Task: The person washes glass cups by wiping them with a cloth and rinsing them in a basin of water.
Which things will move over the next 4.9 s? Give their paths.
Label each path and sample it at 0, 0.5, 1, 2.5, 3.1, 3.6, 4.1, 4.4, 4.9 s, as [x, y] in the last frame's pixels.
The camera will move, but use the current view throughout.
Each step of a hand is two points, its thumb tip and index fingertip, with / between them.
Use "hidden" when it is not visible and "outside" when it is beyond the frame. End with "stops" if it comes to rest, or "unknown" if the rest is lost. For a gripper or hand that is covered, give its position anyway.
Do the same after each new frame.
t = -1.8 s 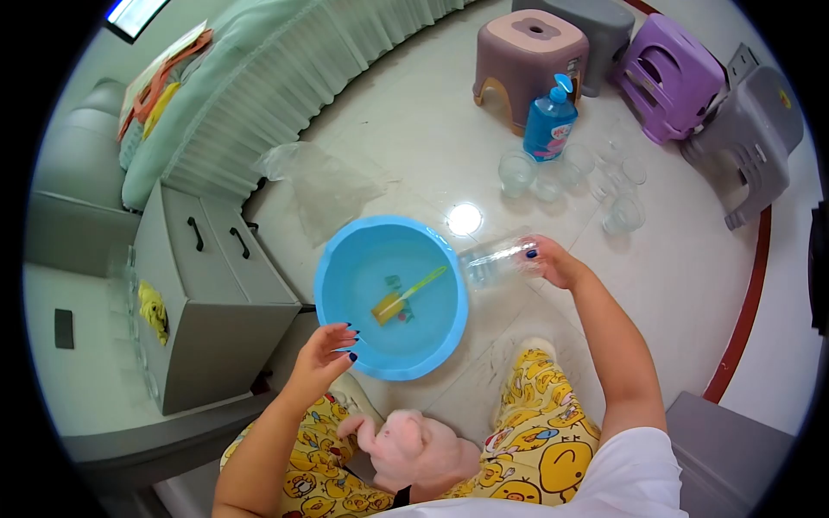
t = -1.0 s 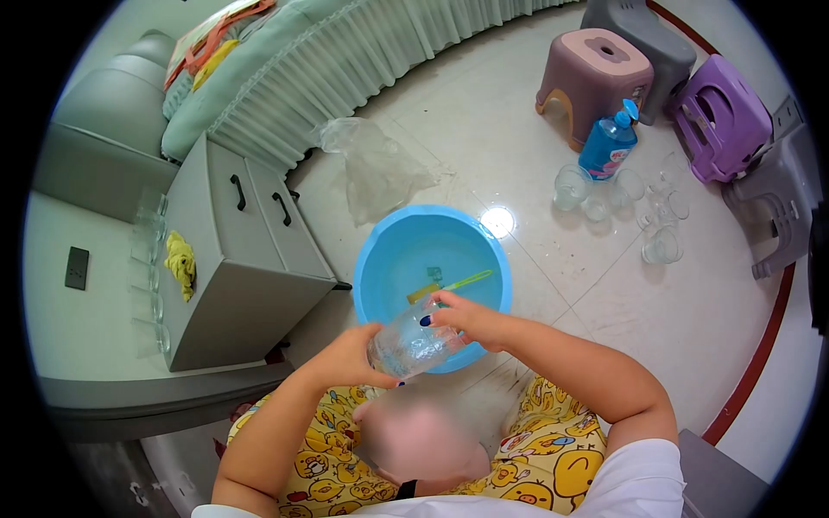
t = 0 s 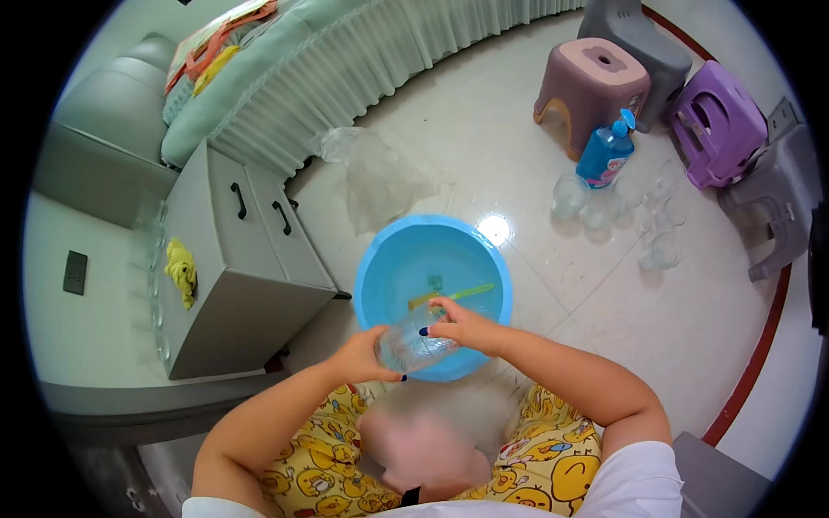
clear glass cup: [417, 339] [411, 338] [434, 337] [436, 325] [436, 326] [438, 319] [432, 319] stops
left hand: [398, 378]/[396, 335] [400, 367]/[399, 333] [418, 362]/[424, 331] [413, 345]/[419, 333] [410, 334]/[414, 328] [411, 329]/[415, 319] [416, 318]/[409, 306] [411, 311]/[406, 315] [410, 307]/[416, 323]
right hand: [427, 332]/[428, 308] [421, 362]/[413, 308] [440, 355]/[442, 316] [451, 309]/[450, 319] [454, 309]/[453, 319] [468, 309]/[462, 316] [457, 305]/[453, 316] [449, 306]/[445, 320] [445, 305]/[447, 318]

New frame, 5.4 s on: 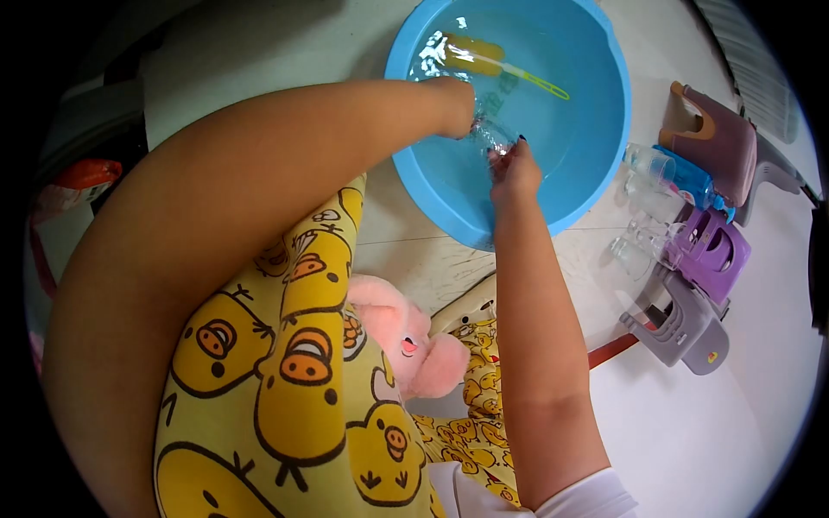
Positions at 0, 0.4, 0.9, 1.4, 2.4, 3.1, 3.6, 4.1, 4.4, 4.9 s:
clear glass cup: [488, 135] [491, 137] [490, 133] [485, 130] [474, 141] [486, 153] [506, 124] [501, 121] [498, 125] [493, 121]
left hand: [456, 137]/[453, 109] [442, 125]/[471, 101] [438, 124]/[468, 100] [441, 128]/[465, 105] [420, 156]/[466, 119] [493, 176]/[479, 155] [526, 70]/[510, 82] [513, 64]/[503, 76] [512, 67]/[499, 80] [507, 65]/[495, 76]
right hand: [525, 138]/[509, 147] [526, 133]/[508, 144] [501, 140]/[497, 152] [506, 126]/[506, 144] [500, 138]/[493, 144] [552, 146]/[533, 118] [548, 137]/[528, 131] [524, 145]/[523, 126] [518, 148]/[517, 130] [512, 143]/[517, 130]

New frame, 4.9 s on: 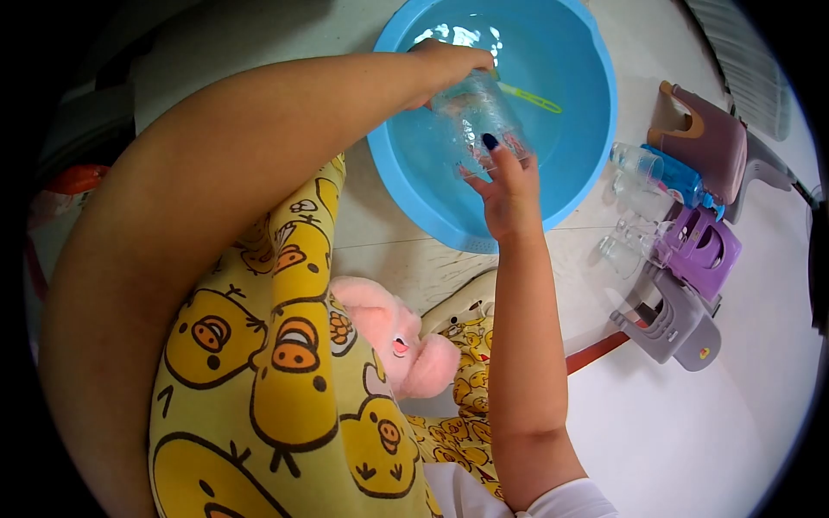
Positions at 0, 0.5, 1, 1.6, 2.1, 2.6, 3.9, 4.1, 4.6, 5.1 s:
clear glass cup: [479, 123] [483, 124] [473, 124] [461, 129] [492, 128] [493, 129] [484, 136] [482, 139] [484, 138] [488, 135]
left hand: [493, 68]/[482, 80] [493, 67]/[484, 79] [486, 74]/[475, 90] [467, 81]/[453, 86] [448, 104]/[449, 107] [453, 99]/[453, 105] [458, 98]/[452, 103] [456, 99]/[452, 103] [459, 101]/[453, 104] [458, 103]/[450, 110]
right hand: [497, 144]/[503, 132] [455, 156]/[520, 137] [460, 162]/[507, 130] [485, 151]/[483, 132] [529, 144]/[521, 147] [532, 141]/[525, 142] [524, 136]/[503, 142] [517, 138]/[500, 147] [513, 151]/[500, 150] [518, 163]/[507, 158]

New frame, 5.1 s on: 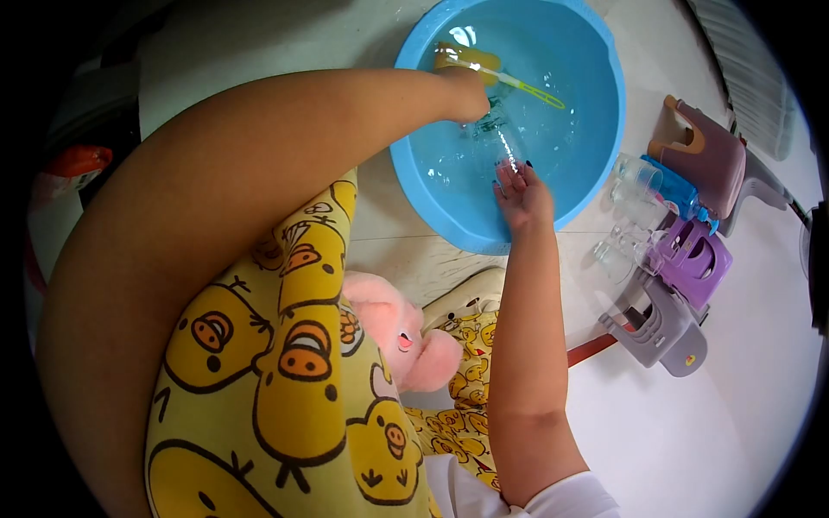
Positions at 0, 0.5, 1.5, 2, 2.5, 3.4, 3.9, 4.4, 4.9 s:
clear glass cup: [500, 140] [513, 127] [524, 148] [554, 132] [552, 116] [487, 125] [484, 129] [500, 135] [508, 135]
left hand: [476, 108]/[467, 113] [483, 103]/[473, 108] [518, 106]/[490, 116] [524, 90]/[491, 111] [529, 86]/[520, 119] [497, 109]/[474, 94] [457, 137]/[461, 113] [449, 118]/[458, 114] [459, 121]/[459, 117]
right hand: [526, 168]/[516, 163] [533, 161]/[533, 152] [510, 135]/[501, 126] [612, 97]/[600, 122] [613, 112]/[594, 130] [535, 135]/[515, 145] [514, 132]/[515, 135] [530, 151]/[521, 163] [534, 155]/[528, 154]

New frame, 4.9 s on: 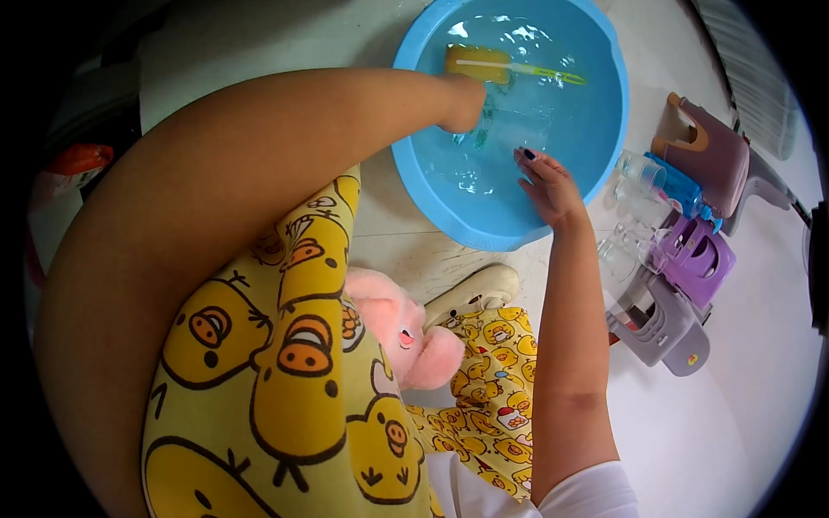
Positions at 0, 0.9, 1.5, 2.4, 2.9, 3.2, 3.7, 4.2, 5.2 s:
clear glass cup: [510, 131] [514, 129] [505, 138] [499, 139] [497, 137] [499, 109] [506, 98] [505, 119] [457, 139]
left hand: [461, 117]/[461, 113] [467, 124]/[463, 117] [463, 127]/[465, 115] [474, 129]/[467, 116] [473, 126]/[466, 113] [465, 118]/[462, 113] [476, 124]/[467, 107] [464, 116]/[466, 106] [491, 102]/[470, 120]
right hand: [537, 152]/[531, 150] [569, 134]/[545, 143] [546, 134]/[534, 142] [508, 130]/[523, 140] [499, 93]/[510, 95] [479, 124]/[500, 120] [483, 121]/[520, 101] [478, 141]/[537, 112] [434, 162]/[480, 116]

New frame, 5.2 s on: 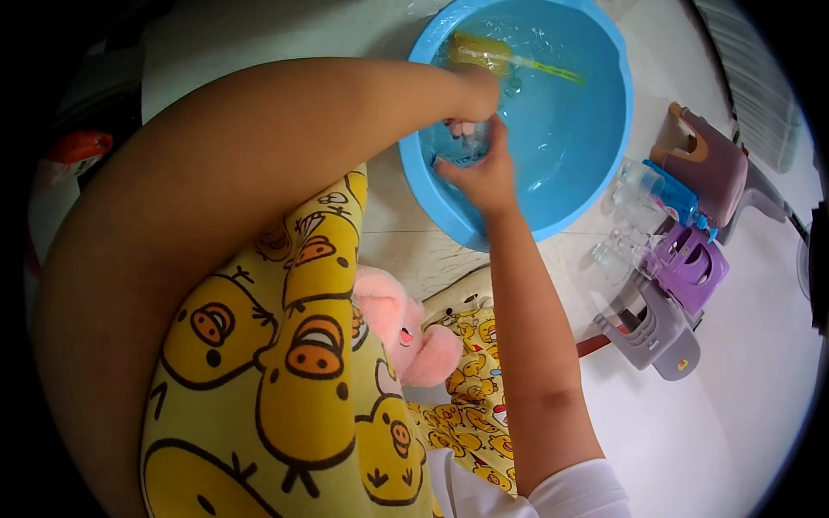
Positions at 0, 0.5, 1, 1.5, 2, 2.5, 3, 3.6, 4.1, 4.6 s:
clear glass cup: [464, 140] [488, 133] [486, 136] [466, 129] [464, 128] [498, 126] [491, 135] [476, 121] [487, 151] [490, 144]
left hand: [500, 104]/[477, 121] [500, 85]/[477, 102] [505, 113]/[481, 117] [490, 107]/[473, 115] [486, 127]/[477, 137] [461, 117]/[466, 113] [475, 124]/[476, 108] [472, 121]/[471, 115] [492, 107]/[479, 98] [501, 118]/[491, 130]
right hand: [440, 162]/[487, 117] [481, 178]/[526, 129] [498, 161]/[541, 124] [502, 154]/[547, 130] [435, 149]/[471, 110] [479, 136]/[520, 128] [472, 141]/[490, 141] [438, 132]/[461, 116] [514, 133]/[469, 152] [475, 169]/[482, 139]

